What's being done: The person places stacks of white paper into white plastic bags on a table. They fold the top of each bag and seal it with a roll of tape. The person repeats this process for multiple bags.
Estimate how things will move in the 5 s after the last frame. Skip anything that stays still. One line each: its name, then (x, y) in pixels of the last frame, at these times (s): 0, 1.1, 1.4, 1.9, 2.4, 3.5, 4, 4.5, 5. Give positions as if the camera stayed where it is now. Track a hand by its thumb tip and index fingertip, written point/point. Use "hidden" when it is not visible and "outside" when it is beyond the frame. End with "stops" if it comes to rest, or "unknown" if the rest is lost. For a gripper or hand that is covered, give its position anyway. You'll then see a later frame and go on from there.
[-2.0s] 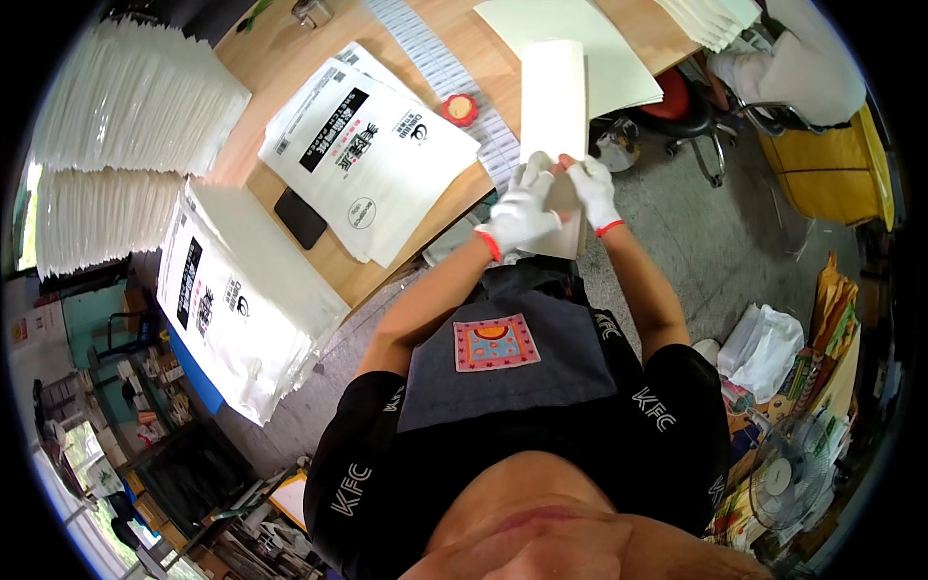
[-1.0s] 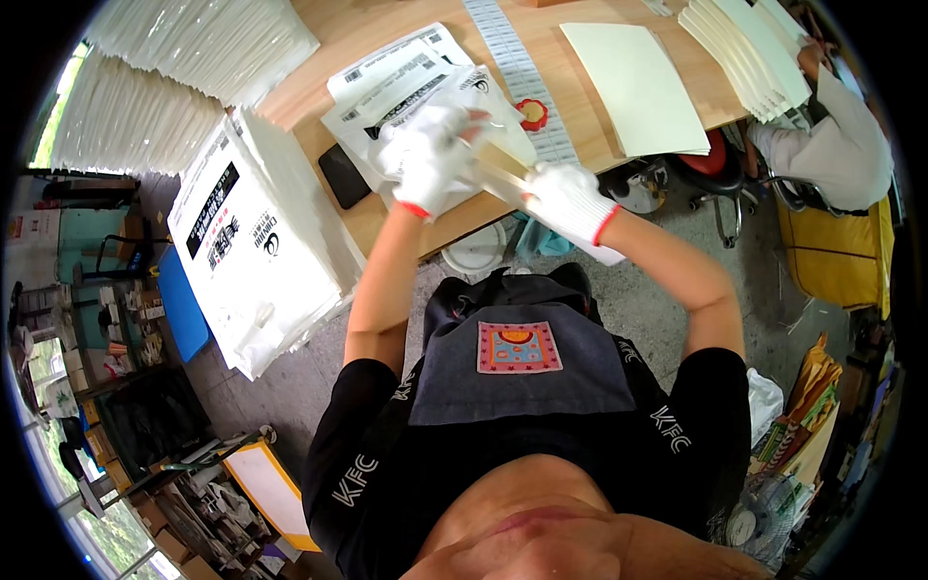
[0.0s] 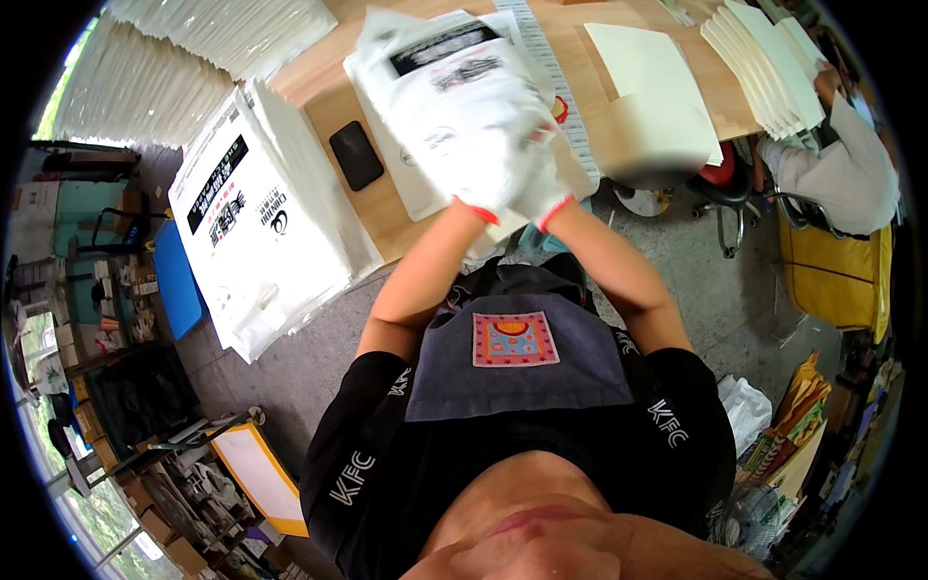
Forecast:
white printed plastic bag: (457, 94) (447, 160) (455, 172) (446, 170) (446, 170) (447, 167) (467, 171) (437, 165) (257, 217)
long strip of sticker labels: (548, 70) (548, 70) (548, 70) (548, 70) (571, 133) (527, 45) stops
left hand: (531, 143)/(540, 136) (411, 271)/(407, 269) (438, 286)/(437, 281) (563, 231)/(564, 233) (550, 244)/(555, 243) (403, 246)/(401, 237) (430, 265)/(436, 266) (408, 244)/(395, 224) (237, 340)/(231, 337)
right hand: (475, 189)/(469, 165) (546, 216)/(541, 179) (590, 217)/(595, 202) (605, 228)/(603, 207) (606, 199)/(606, 193) (459, 117)/(469, 113) (557, 202)/(558, 212) (526, 205)/(515, 197) (332, 207)/(343, 213)

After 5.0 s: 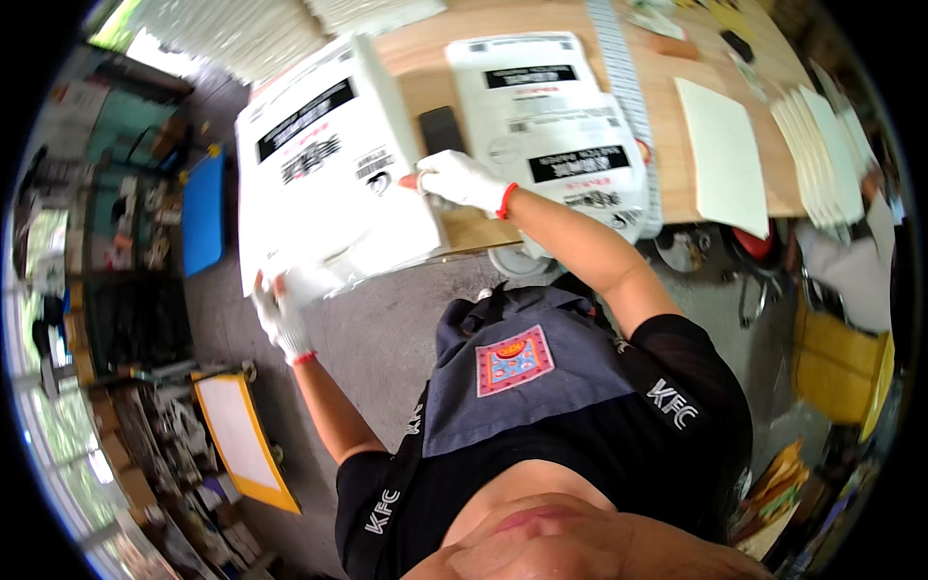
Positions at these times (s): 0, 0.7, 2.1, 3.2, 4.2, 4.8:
stack of cream paper sheets: (722, 154) (734, 159) (715, 214) (659, 181) (630, 175) (644, 172)
white printed plastic bag: (577, 171) (583, 172) (558, 117) (542, 118) (541, 114) (550, 115)
left hand: (273, 286)/(265, 281) (543, 136)/(530, 110) (646, 237)/(631, 204) (535, 90)/(540, 82) (566, 114)/(579, 99) (630, 202)/(639, 200)
right hand: (419, 180)/(427, 189) (706, 219)/(702, 222) (690, 244)/(682, 230) (647, 233)/(655, 226) (627, 223)/(638, 216) (597, 189)/(601, 178)

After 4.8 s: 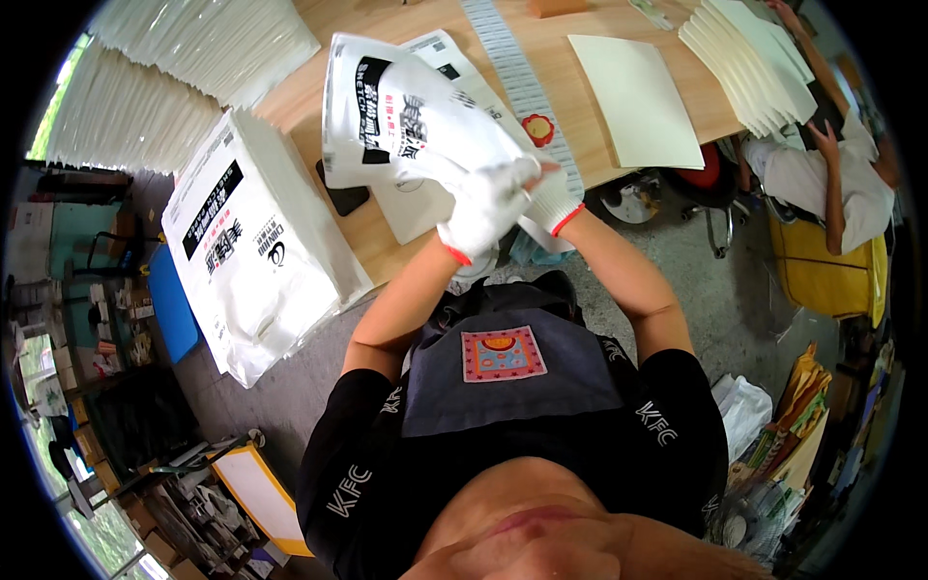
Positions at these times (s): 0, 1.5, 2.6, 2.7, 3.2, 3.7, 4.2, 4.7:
white printed plastic bag: (420, 128) (445, 196) (443, 193) (443, 193) (446, 198) (444, 196) (281, 204) (235, 242)
left hand: (522, 188)/(530, 182) (422, 316)/(414, 316) (535, 252)/(530, 226) (482, 257)/(473, 236) (417, 293)/(418, 296) (413, 267)/(405, 255) (253, 340)/(239, 327) (295, 358)/(299, 350)
right hand: (494, 182)/(497, 169) (576, 246)/(580, 244) (526, 164)/(524, 161) (465, 149)/(462, 148) (379, 132)/(385, 130) (506, 171)/(525, 169) (399, 192)/(394, 189) (392, 171)/(399, 159)

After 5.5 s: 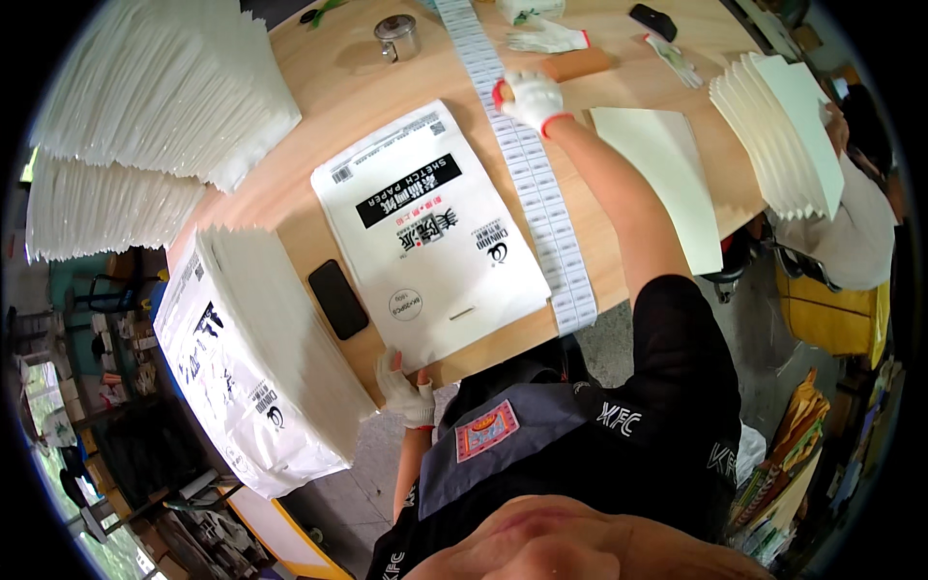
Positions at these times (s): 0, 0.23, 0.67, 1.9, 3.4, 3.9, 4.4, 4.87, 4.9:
stack of cream paper sheets: (667, 177) (667, 177) (653, 186) (603, 265) (535, 313) (537, 300) (488, 388) hidden hidden
white printed plastic bag: (429, 232) (429, 232) (429, 232) (429, 232) (419, 272) (464, 280) (446, 326) (454, 302) (454, 302)
red tape roll: (503, 94) (483, 53) (477, 47) stops
left hand: (426, 369)/(397, 355) (427, 370)/(399, 358) (420, 371)/(393, 354) (572, 285)/(576, 283) (450, 280)/(453, 256) (519, 350)/(526, 341) (427, 414)/(419, 410) (433, 420)/(426, 423) (434, 425)/(426, 429)
right hand: (501, 112)/(509, 84) (489, 88)/(497, 60) (636, 255)/(638, 240) (656, 332)/(657, 312) (561, 365)/(573, 352) (493, 349)/(497, 328) (555, 366)/(565, 358) (567, 370)/(576, 368) (573, 371)/(581, 369)

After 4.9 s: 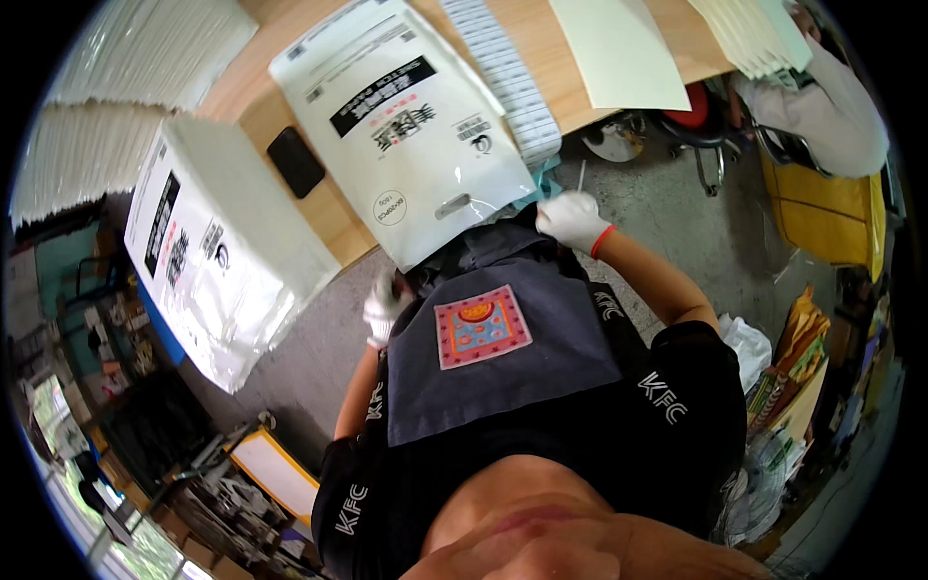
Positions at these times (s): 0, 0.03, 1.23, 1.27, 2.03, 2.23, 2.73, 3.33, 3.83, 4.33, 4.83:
stack of cream paper sheets: (621, 46) (621, 46) (621, 46) (621, 46) (621, 46) (621, 46) (621, 46) (621, 46) (610, 40) (618, 81) (582, 130)
white printed plastic bag: (409, 133) (409, 133) (409, 133) (409, 133) (413, 161) (412, 162) (401, 155) (183, 261) (192, 262) stops
long strip of sticker labels: (500, 65) (500, 65) (507, 74) (507, 73) (473, 19) stops
left hand: (402, 280)/(394, 283) (403, 286)/(395, 290) (494, 200)/(479, 183) (474, 202)/(454, 184) (432, 274)/(433, 273) (433, 274)/(434, 272) (387, 240)/(381, 229) (196, 358)/(186, 358) (396, 267)/(395, 257) (553, 95)/(565, 102) (537, 134)/(528, 123)
right hand: (543, 210)/(553, 211) (550, 215)/(559, 215) (571, 149)/(571, 145) (566, 143)/(566, 142) (332, 106)/(335, 104) (330, 109)/(334, 100) (503, 145)/(516, 142) (238, 233)/(263, 225) (629, 91)/(632, 95) (639, 138)/(637, 142) (635, 147)/(625, 132)

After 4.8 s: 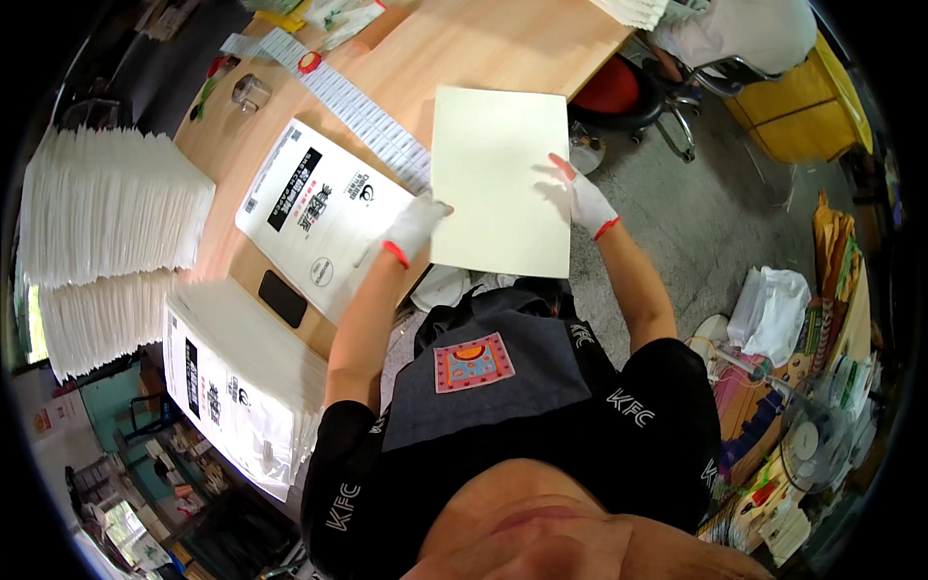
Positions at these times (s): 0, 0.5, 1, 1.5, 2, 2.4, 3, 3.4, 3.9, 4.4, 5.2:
stack of cream paper sheets: (500, 181) (524, 173) (384, 247) (444, 273) (422, 314) (427, 319) hidden hidden hidden hidden hidden
white printed plastic bag: (322, 217) (322, 217) (312, 219) (305, 250) (327, 266) (347, 261) (354, 254) (354, 254) (354, 254) (357, 252) (322, 278)
long strip of sticker labels: (362, 116) (362, 116) (362, 116) (362, 116) (362, 116) (362, 116) (362, 116) (424, 160) (414, 172) (356, 129) (356, 129)
left hand: (457, 208)/(452, 198) (454, 243)/(440, 215) (314, 224)/(310, 213) (381, 275)/(379, 264) (396, 287)/(391, 282) (388, 354)/(382, 349) (400, 375)/(394, 379) (434, 300)/(428, 294) (484, 253)/(492, 248) (379, 354)/(393, 337) (374, 349)/(373, 343)
right hand: (557, 171)/(544, 160) (529, 179)/(528, 170) (430, 258)/(436, 243) (406, 232)/(404, 236) (426, 290)/(416, 281) (463, 252)/(466, 233) (501, 274)/(514, 269) (509, 224)/(500, 211) (514, 233)/(518, 228) (325, 228)/(324, 231) (331, 206)/(346, 197)

